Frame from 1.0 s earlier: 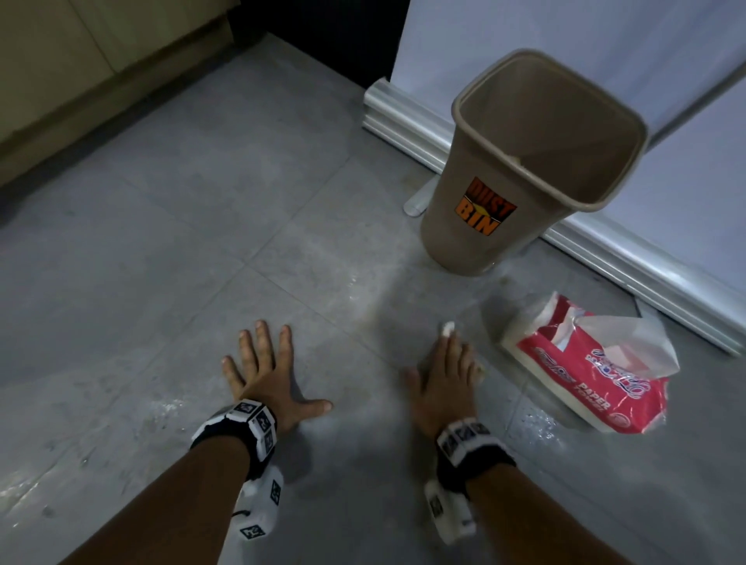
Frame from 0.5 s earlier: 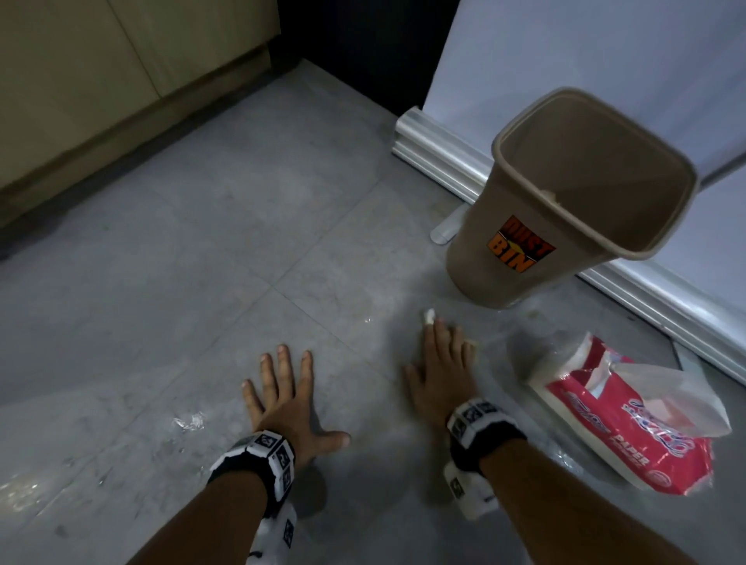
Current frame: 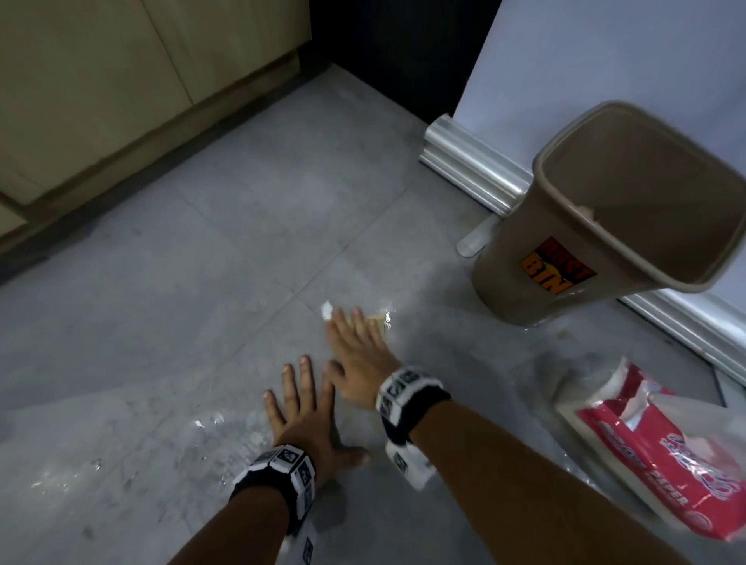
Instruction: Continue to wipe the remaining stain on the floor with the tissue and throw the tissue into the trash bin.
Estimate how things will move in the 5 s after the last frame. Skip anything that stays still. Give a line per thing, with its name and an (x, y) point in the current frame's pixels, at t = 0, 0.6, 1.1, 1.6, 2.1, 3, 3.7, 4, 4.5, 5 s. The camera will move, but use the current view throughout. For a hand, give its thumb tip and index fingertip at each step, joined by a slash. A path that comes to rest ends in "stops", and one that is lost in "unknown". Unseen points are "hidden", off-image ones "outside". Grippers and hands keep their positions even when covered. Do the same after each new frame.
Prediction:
stained crumpled tissue: (344, 318) (460, 359) (401, 380) (394, 383) (243, 428) (320, 408) (304, 403) (307, 453) (375, 400) (541, 291)
left hand: (370, 456)/(325, 365) (372, 454)/(325, 362) (375, 455)/(330, 364) (321, 451)/(268, 370) (255, 495)/(181, 424) (257, 533)/(173, 428) (264, 497)/(179, 424) (261, 481)/(178, 426) (363, 408)/(365, 403) (518, 304)/(525, 275)
right hand: (329, 359)/(332, 316) (436, 400)/(445, 354) (390, 435)/(393, 383) (372, 434)/(378, 399) (239, 509)/(232, 449) (292, 473)/(303, 422) (297, 465)/(294, 414) (330, 494)/(312, 487) (376, 397)/(367, 395) (559, 299)/(561, 302)

